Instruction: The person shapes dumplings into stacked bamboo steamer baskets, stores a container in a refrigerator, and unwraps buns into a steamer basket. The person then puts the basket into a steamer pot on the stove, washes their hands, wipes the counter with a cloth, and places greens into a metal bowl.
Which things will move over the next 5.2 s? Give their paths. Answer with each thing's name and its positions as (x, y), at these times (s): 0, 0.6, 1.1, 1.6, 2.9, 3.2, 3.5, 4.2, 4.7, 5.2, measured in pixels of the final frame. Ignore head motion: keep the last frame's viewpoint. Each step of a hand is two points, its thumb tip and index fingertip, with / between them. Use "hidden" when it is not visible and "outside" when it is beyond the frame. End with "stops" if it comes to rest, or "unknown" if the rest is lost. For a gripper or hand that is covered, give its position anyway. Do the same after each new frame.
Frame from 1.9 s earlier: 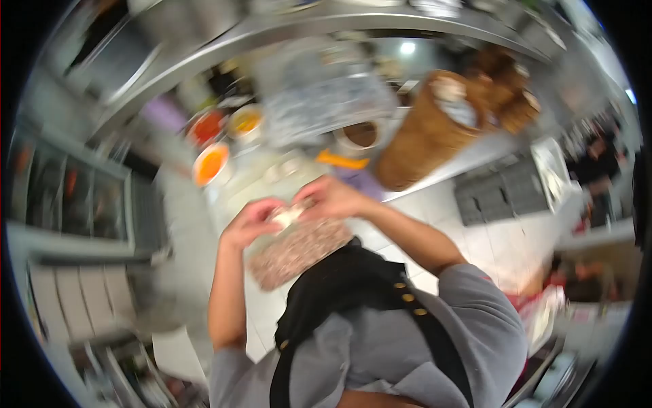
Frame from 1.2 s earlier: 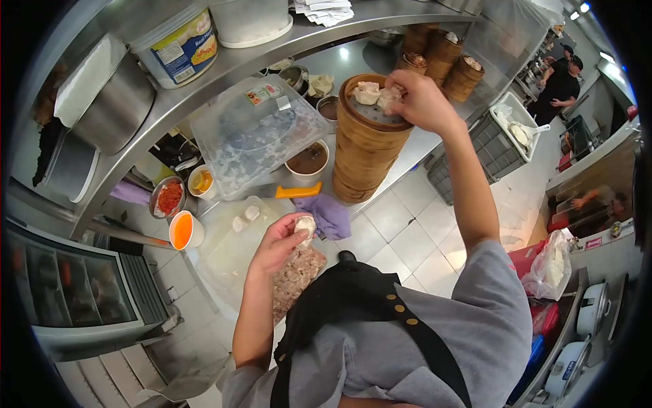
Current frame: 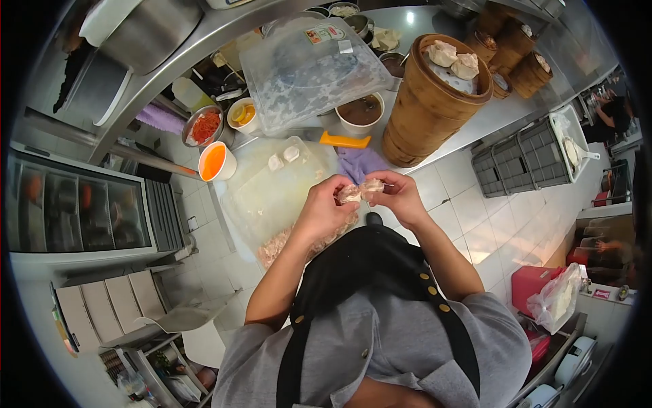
bamboo steamer basket with liner: (500, 85) (500, 85) (500, 85) (500, 85) (503, 76) (511, 69) (514, 56) (505, 49) (465, 54) (452, 55)
pork dumpling: (348, 194) (345, 170) (449, 55) (454, 71) hidden hidden hidden hidden hidden hidden
pork dumpling: (372, 188) (384, 179) (475, 74) (468, 83) (468, 83) (468, 83) (468, 83) (468, 83) hidden hidden
left hand: (357, 203)/(351, 183) (351, 181)/(353, 158) (444, 64)/(437, 39) (451, 69)/(449, 57) (457, 60)/(461, 56) (463, 69)/(474, 70) (465, 70)/(477, 72) (457, 56)/(467, 53) (427, 28)/(408, 16) (270, 225)/(265, 218)
right hand: (368, 193)/(366, 178) (386, 184)/(385, 165) (481, 79)/(490, 67) (531, 71)/(535, 60) (514, 90)/(515, 90) (529, 92)/(529, 89) (541, 88)/(543, 79) (537, 87)/(539, 76) (510, 82)/(508, 65) (333, 203)/(311, 199)

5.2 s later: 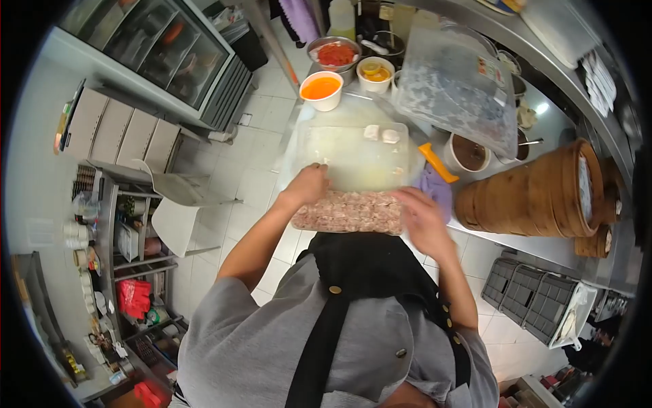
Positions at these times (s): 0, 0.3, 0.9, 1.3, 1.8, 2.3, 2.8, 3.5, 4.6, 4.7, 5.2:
pork dumpling: hidden hidden hidden hidden hidden hidden hidden (384, 185) (390, 172) stops
left hand: (329, 178)/(328, 169) (315, 198)/(314, 195) (317, 200)/(317, 193) (362, 202)/(362, 192) (367, 204)/(364, 194) (369, 204)/(369, 186) (365, 210)/(372, 190) (371, 199)/(375, 180) (338, 198)/(340, 186) (335, 197)/(340, 191) (337, 203)/(337, 199)
right hand: (408, 210)/(395, 193) (327, 198)/(323, 185) (326, 196)/(326, 185) (371, 198)/(370, 185) (380, 201)/(380, 192) (389, 206)/(377, 189) (393, 208)/(382, 191) (390, 194)/(378, 177) (354, 205)/(351, 192) (353, 204)/(348, 190) (337, 213)/(343, 201)

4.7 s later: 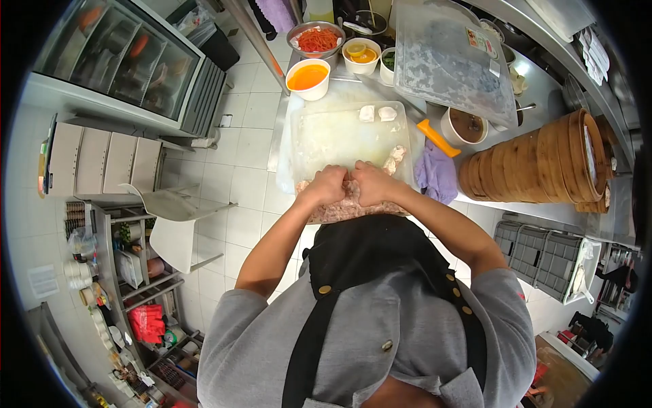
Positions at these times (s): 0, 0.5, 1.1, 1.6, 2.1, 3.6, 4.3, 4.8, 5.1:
pork dumpling: hidden hidden hidden hidden (344, 155) (330, 150) (363, 136) (404, 120) (600, 134)
pork dumpling: hidden hidden hidden (359, 185) (352, 151) (360, 149) (415, 159) (500, 180) (615, 183)
left hand: (341, 188)/(344, 180) (344, 194)/(342, 189) (331, 187)/(334, 158) (316, 192)/(315, 167) (336, 169)/(335, 142) (330, 158)/(320, 126) (333, 153)/(344, 141) (417, 139)/(426, 111) (604, 140)/(617, 133)
right hand: (362, 193)/(354, 178) (346, 204)/(350, 190) (352, 195)/(342, 170) (359, 195)/(356, 182) (349, 144)/(339, 134) (361, 155)/(358, 129) (362, 159)/(352, 140) (515, 201)/(530, 178) (622, 199)/(633, 178)

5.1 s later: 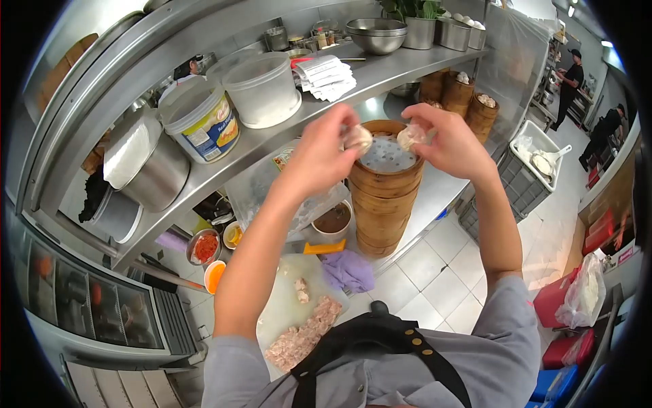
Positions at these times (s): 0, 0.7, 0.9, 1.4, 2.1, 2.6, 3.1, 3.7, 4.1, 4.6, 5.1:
clear plastic dumpling container: (290, 308) (290, 308) (290, 308) (290, 308) (290, 308) (290, 308) (290, 308) (290, 308) (290, 308) (288, 309) (282, 320)
clear plastic lid with label: (275, 189) (275, 189) (275, 189) (275, 189) (275, 189) (275, 189) (275, 189) (276, 202) (273, 308) (279, 312) (287, 322)
pork dumpling: (304, 296) (298, 294) (296, 293) (292, 292) (306, 191) (383, 141) (377, 155) (374, 155) (374, 155) hidden hidden
pork dumpling: (301, 285) (296, 286) (295, 286) (292, 287) (395, 159) (396, 155) (399, 157) (399, 157) (399, 157) hidden hidden
pork dumpling: (357, 140) (378, 138) (378, 138) (378, 138) (378, 138) (378, 138) (378, 138) (378, 138) (378, 138) hidden hidden
left hand: (353, 146)/(355, 122) (300, 267)/(293, 254) (305, 293)/(292, 289) (293, 296)/(282, 290) (303, 199)/(311, 173) (376, 148)/(374, 135) (372, 147)/(364, 125) (248, 253)/(244, 249) (273, 364)/(271, 360) (278, 360)/(282, 363) (271, 367)/(283, 363)
right hand: (422, 139)/(409, 113) (335, 267)/(320, 265) (298, 287)/(292, 283) (294, 291)/(285, 287) (399, 171)/(391, 139) (404, 157)/(405, 141) (407, 227)/(401, 219) (332, 212)/(329, 208) (332, 291)/(335, 289) (326, 293)/(337, 294) (340, 308)/(339, 313)

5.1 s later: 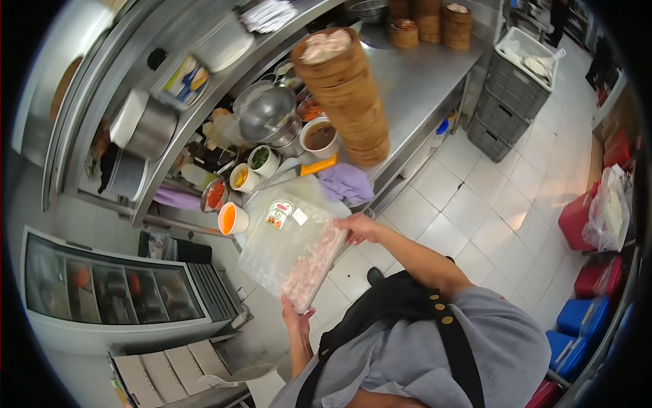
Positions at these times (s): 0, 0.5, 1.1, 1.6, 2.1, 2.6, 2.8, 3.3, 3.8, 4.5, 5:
clear plastic dumpling container: (293, 249) (409, 244) (523, 159) (591, 131) (597, 109) (588, 72) (599, 71) (600, 66) (591, 42) (583, 31) (583, 29)
clear plastic lid with label: (291, 245) (430, 235) (538, 147) (599, 114) (605, 98) (594, 63) (603, 61) hidden hidden hidden hidden
left hand: (283, 295)/(296, 291) (394, 291)/(397, 289) (507, 86)/(503, 105) (592, 80)/(588, 90) (588, 80)/(584, 88) (579, 49)/(578, 56) (589, 47)/(587, 51) (568, 52)/(565, 53) (567, 49)/(566, 50) (570, 42)/(570, 42) (567, 32)/(565, 32)
right hand: (336, 219)/(340, 227) (483, 240)/(468, 232) (563, 189)/(557, 179) (607, 163)/(602, 159) (614, 126)/(612, 124) (605, 80)/(602, 80) (611, 81)/(609, 80) unknown

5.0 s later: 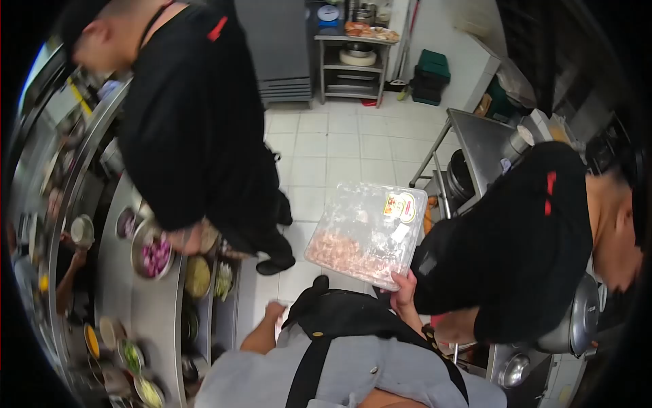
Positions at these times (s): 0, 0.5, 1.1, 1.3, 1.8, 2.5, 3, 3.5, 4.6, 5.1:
clear plastic dumpling container: (367, 238) (414, 126) (403, 75) (409, 76) (408, 64) outside outside outside hidden hidden
clear plastic lid with label: (367, 234) (414, 124) (403, 74) (409, 75) (408, 63) outside outside outside hidden hidden
gray refrigerator door: (275, 36) (275, 36) (275, 36) (275, 36) outside outside outside outside (278, 9) (278, 9)
left hand: (288, 303)/(281, 309) (352, 94)/(347, 95) (308, 17)/(297, 17) outside outside outside outside outside (444, 185)/(445, 190) (362, 192)/(358, 200)
right hand: (394, 271)/(392, 261) (427, 148)/(427, 146) (415, 88)/(416, 90) (415, 90)/(418, 90) (419, 77)/(420, 78) outside outside outside (327, 2)/(322, 2) (314, 112)/(305, 117)

